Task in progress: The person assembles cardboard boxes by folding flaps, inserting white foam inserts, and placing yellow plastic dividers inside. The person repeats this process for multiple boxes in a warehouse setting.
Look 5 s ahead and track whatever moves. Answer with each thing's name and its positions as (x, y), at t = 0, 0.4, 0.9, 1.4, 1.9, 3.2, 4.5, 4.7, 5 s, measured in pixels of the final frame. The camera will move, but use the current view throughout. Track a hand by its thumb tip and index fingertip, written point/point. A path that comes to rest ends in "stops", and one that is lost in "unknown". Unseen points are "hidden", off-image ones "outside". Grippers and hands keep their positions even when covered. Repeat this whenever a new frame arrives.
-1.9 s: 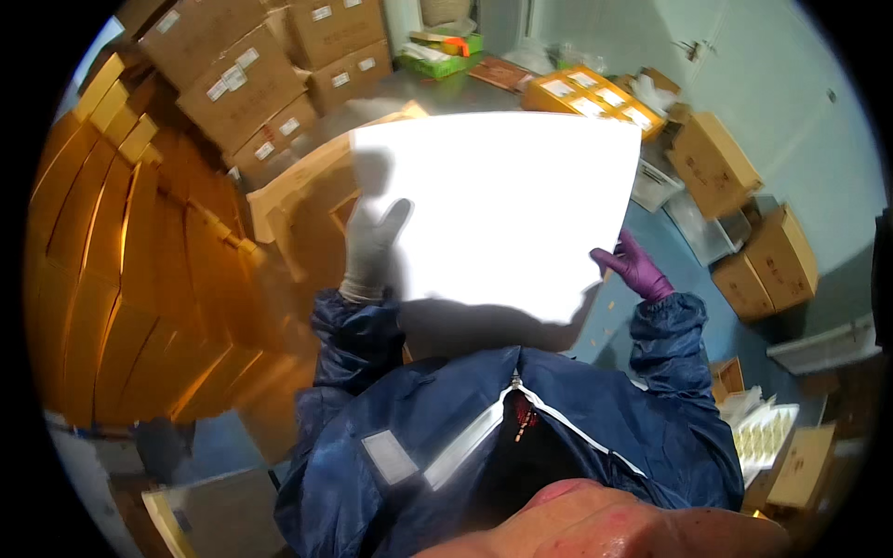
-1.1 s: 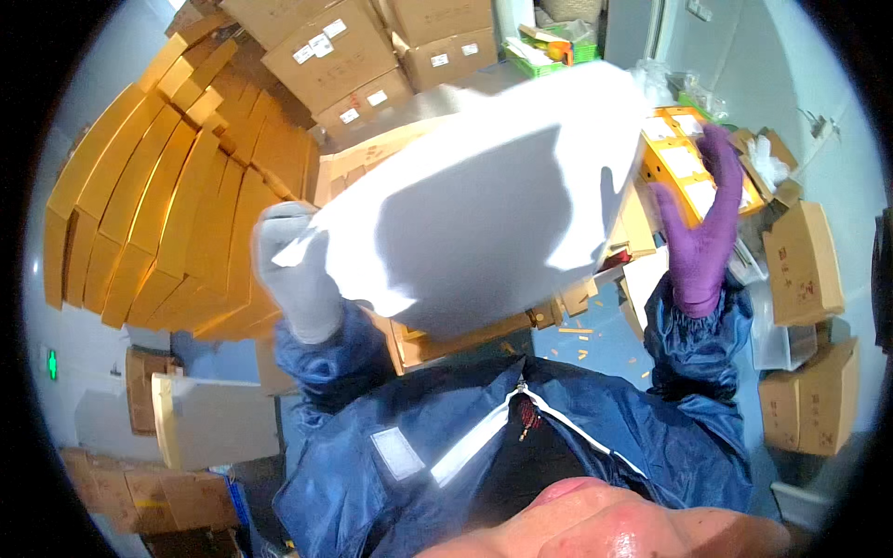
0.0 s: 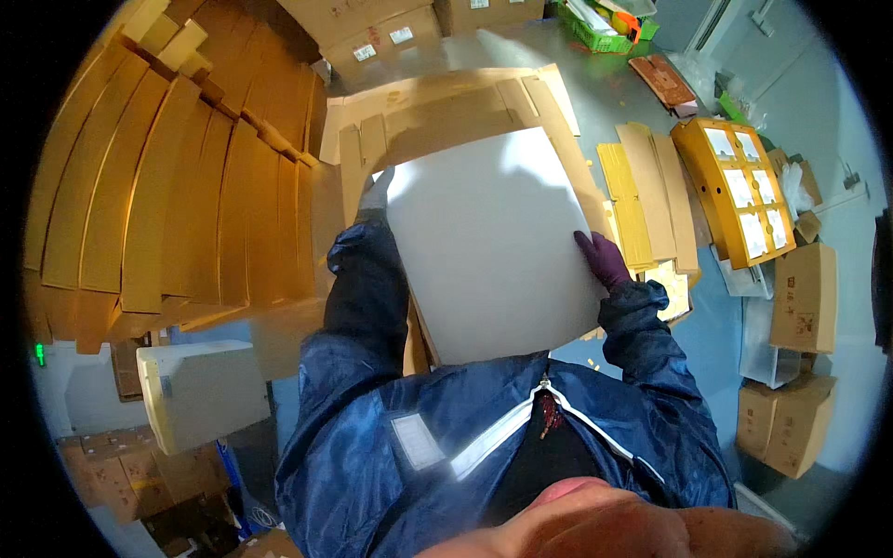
white foam sheet: (488, 247) (514, 256) (514, 256) (503, 257) (492, 255) (528, 238) (531, 218) (526, 218) (523, 212)
left hand: (400, 165)/(404, 163) (426, 188)/(421, 190) (431, 187)/(431, 177) (443, 187)/(446, 174) (438, 195)/(439, 178) (481, 331)/(459, 274) (455, 296)/(442, 272) (451, 289)/(439, 271) (457, 286)/(446, 260)
right hand: (589, 234)/(594, 240) (591, 244)/(581, 251) (593, 247)/(586, 262) (594, 253)/(590, 269) (584, 253)/(585, 269) (604, 229)/(604, 248) (578, 296)/(598, 252) (578, 294)/(592, 250) (574, 286)/(584, 248)

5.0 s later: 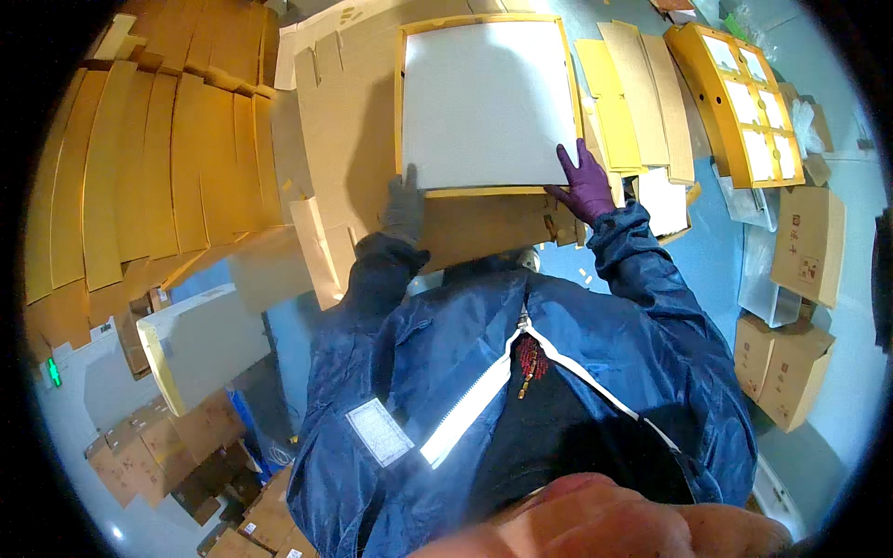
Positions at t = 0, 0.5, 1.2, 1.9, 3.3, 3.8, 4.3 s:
white foam sheet: (488, 106) (485, 82) (568, 141) stops
shallow yellow cardboard box: (488, 109) (488, 109) (487, 104) (475, 132) (498, 144) stops
yellow slotted divider strip: hidden hidden hidden hidden (686, 93) (628, 89) (633, 169)
left hand: (424, 194)/(410, 167) (452, 120)/(431, 90) (419, 107)/(404, 104) (449, 205)/(442, 196) (541, 143)/(533, 142) (643, 107)/(635, 100) (652, 177)/(642, 170)
right hand: (554, 187)/(563, 145) (512, 78)/(537, 54) (574, 152)/(588, 145) (561, 325)/(561, 324) (700, 146)/(697, 143) (692, 189)/(692, 159) (661, 217)/(661, 195)

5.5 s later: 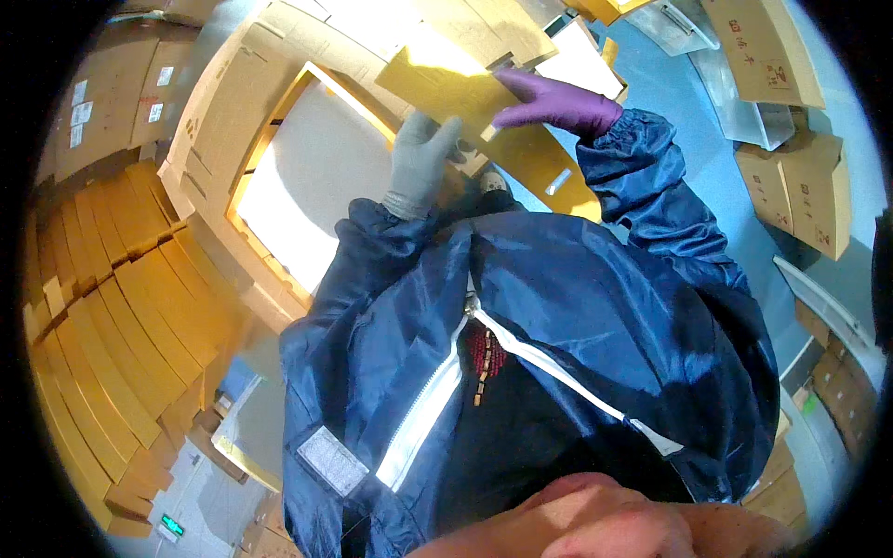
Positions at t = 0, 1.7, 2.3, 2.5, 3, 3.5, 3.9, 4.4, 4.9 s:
yellow slotted divider strip: (495, 128) (413, 52) (306, 80) (314, 94) (366, 163) (381, 179) (432, 149) (386, 167) (378, 179)
left hand: (463, 121)/(461, 112) (437, 120)/(437, 102) (415, 124)/(406, 104) (417, 133)/(410, 112) (375, 170)/(348, 128) (412, 173)/(392, 145) (372, 204)/(362, 189) (329, 234)/(320, 231) (343, 241)/(337, 239)
right hand: (490, 106)/(477, 76) (472, 88)/(461, 91) (431, 139)/(430, 68) (439, 158)/(436, 94) (478, 142)/(469, 138) (430, 157)/(430, 145) (427, 164)/(413, 149) (404, 174)/(371, 151) (354, 218)/(341, 209)

